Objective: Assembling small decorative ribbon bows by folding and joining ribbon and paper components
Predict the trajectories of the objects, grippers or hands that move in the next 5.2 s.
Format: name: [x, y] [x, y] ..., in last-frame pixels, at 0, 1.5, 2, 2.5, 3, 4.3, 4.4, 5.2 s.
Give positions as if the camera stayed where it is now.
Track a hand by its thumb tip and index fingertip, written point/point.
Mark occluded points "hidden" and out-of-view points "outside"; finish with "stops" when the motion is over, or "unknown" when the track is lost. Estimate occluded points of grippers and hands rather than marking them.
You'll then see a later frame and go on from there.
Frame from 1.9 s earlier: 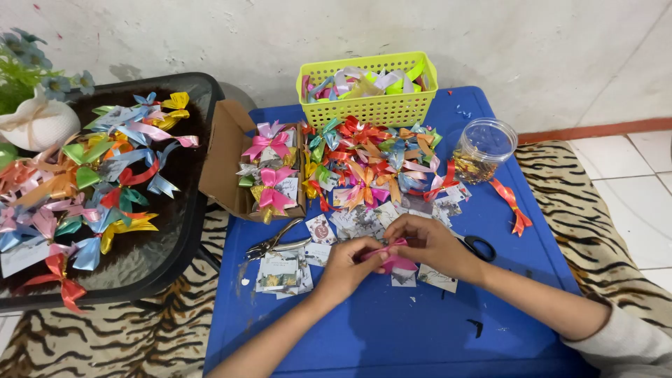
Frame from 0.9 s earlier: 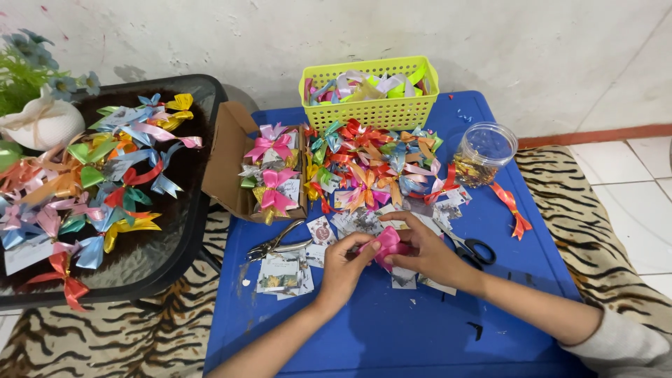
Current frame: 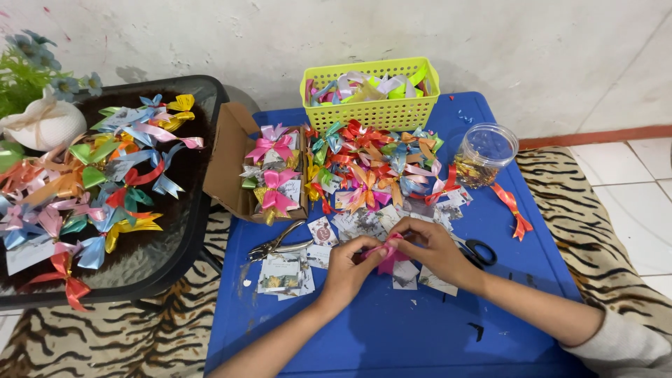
pink satin ribbon: [392, 253] [384, 245] [384, 242] [380, 238] [372, 236] [386, 241] stops
left hand: [390, 252]/[388, 251] [376, 243]/[376, 246] [373, 240]/[375, 242] [370, 237]/[372, 239] [362, 233]/[365, 232] [377, 245]/[380, 246] stops
right hand: [389, 242]/[387, 242] [472, 176]/[465, 171] [481, 143]/[477, 148] [434, 195]/[427, 183] [391, 252]/[389, 249] [386, 249]/[385, 248] [386, 249]/[383, 247] [387, 249]/[389, 244]

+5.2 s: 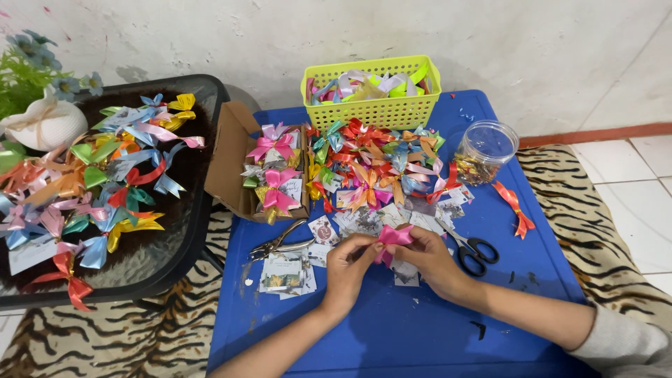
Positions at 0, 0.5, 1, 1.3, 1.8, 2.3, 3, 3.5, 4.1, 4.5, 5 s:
pink satin ribbon: [392, 240] [392, 241] [384, 240] [387, 241] [389, 255] [388, 234] [395, 221] [385, 219] [377, 236] [383, 244] [385, 241]
left hand: [382, 245]/[384, 244] [382, 247]/[383, 245] [376, 242]/[378, 239] [379, 242]/[379, 239] [389, 248]/[386, 241] [375, 239]/[368, 250] [365, 258]/[369, 251] [381, 244]/[372, 238] [387, 250]/[381, 243] [395, 254]/[391, 243] [390, 248]/[387, 233]
right hand: [389, 248]/[391, 243] [388, 249]/[390, 243] [389, 245]/[383, 244] [388, 245]/[386, 246] [387, 244]/[385, 236] [402, 229]/[405, 231] [442, 205]/[433, 188] [402, 236]/[396, 226] [385, 253]/[389, 248] [390, 249]/[390, 243] [393, 248]/[393, 238]

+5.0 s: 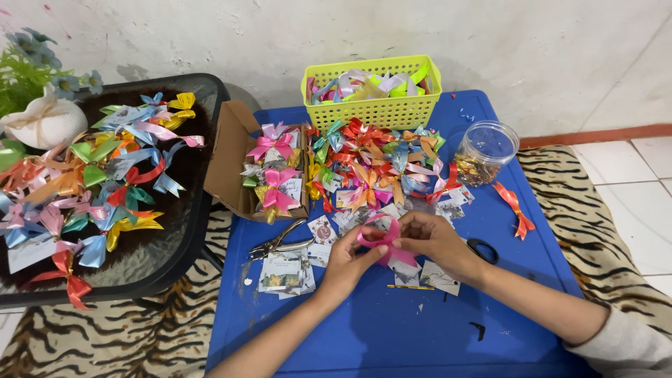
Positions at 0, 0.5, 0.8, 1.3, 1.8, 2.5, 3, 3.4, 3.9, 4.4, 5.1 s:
pink satin ribbon: [384, 242] [385, 246] [385, 247] [384, 242] [384, 244] [384, 241] [389, 246] [380, 249] [384, 255] [391, 254] [381, 243]
left hand: [390, 249]/[386, 234] [389, 249]/[387, 239] [386, 249]/[385, 239] [386, 245]/[385, 239] [387, 247]/[387, 237] [386, 248]/[385, 242] [389, 254]/[388, 249] [382, 249]/[380, 248] [383, 251]/[384, 246] [385, 246]/[390, 243] [375, 241]/[376, 238]
right hand: [393, 248]/[393, 238] [389, 247]/[391, 243] [389, 249]/[390, 246] [389, 249]/[393, 239] [387, 252]/[390, 241] [389, 248]/[388, 234] [391, 213]/[383, 229] [377, 241]/[378, 242] [381, 246]/[382, 241] [385, 244]/[383, 234] [403, 239]/[401, 233]

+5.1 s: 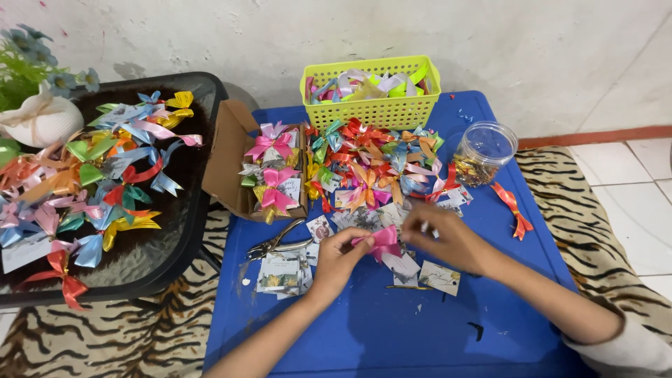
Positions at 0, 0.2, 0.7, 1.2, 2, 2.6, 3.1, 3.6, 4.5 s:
pink satin ribbon: [381, 243] [381, 240] [381, 239] [378, 235] [385, 242] [381, 243] [400, 250] [394, 224] [384, 231]
gold twist tie: [408, 288] [408, 288] [399, 292] [390, 274] [379, 249] [394, 291] stops
left hand: [375, 240]/[377, 237] [373, 238]/[376, 235] [372, 237]/[375, 234] [370, 235]/[372, 231] [379, 240]/[380, 236] [375, 240]/[378, 238] [391, 257]/[393, 250] [381, 252]/[388, 252] [393, 251]/[391, 237]
right hand: [403, 238]/[401, 232] [411, 287]/[409, 278] [414, 288]/[415, 285] [398, 280]/[401, 280] [389, 257]/[385, 243] [395, 257]/[394, 243] [413, 228]/[403, 228] [430, 205]/[424, 203] [388, 250]/[394, 242]

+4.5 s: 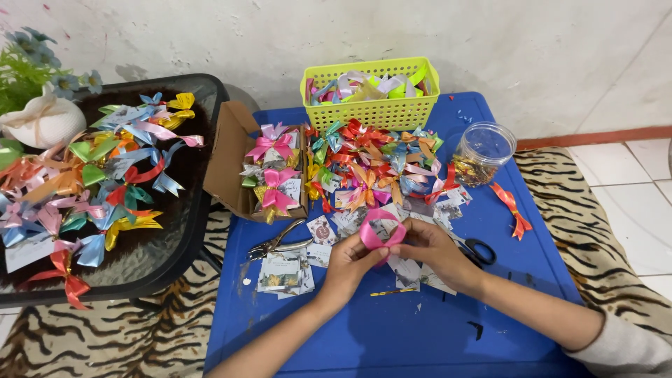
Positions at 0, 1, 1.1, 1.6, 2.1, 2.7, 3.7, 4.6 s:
pink satin ribbon: [382, 232] [380, 240] [381, 241] [385, 240] [390, 246] [392, 254] [391, 256] [397, 252]
left hand: [391, 252]/[390, 239] [386, 245]/[382, 245] [388, 245]/[384, 245] [393, 252]/[390, 247] [395, 256]/[391, 254] [393, 259]/[387, 256] [390, 256]/[388, 255] [393, 251]/[396, 254]
right hand: [386, 251]/[392, 244] [391, 253]/[391, 250] [391, 249]/[392, 248] [392, 244]/[392, 245] [405, 216]/[390, 238] [392, 246]/[393, 251] [389, 252]/[389, 248] [394, 245]/[392, 241]

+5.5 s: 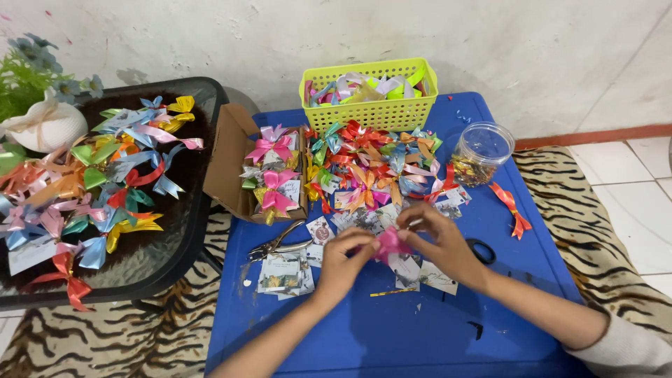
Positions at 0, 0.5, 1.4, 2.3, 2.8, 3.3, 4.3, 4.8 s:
pink satin ribbon: [390, 244] [378, 233] [369, 226] [379, 232] [388, 238] [390, 242] [387, 248] [386, 248]
left hand: [378, 244]/[379, 247] [367, 235]/[371, 233] [359, 228]/[363, 231] [370, 233]/[372, 232] [380, 242]/[382, 240] [383, 244]/[386, 242] [383, 244]/[383, 249] [384, 244]/[384, 250]
right hand: [397, 234]/[393, 226] [396, 299]/[397, 291] [393, 285]/[392, 283] [391, 254]/[387, 241] [388, 250]/[387, 241] [391, 245]/[395, 247] [383, 252]/[394, 255] [385, 251]/[390, 243]

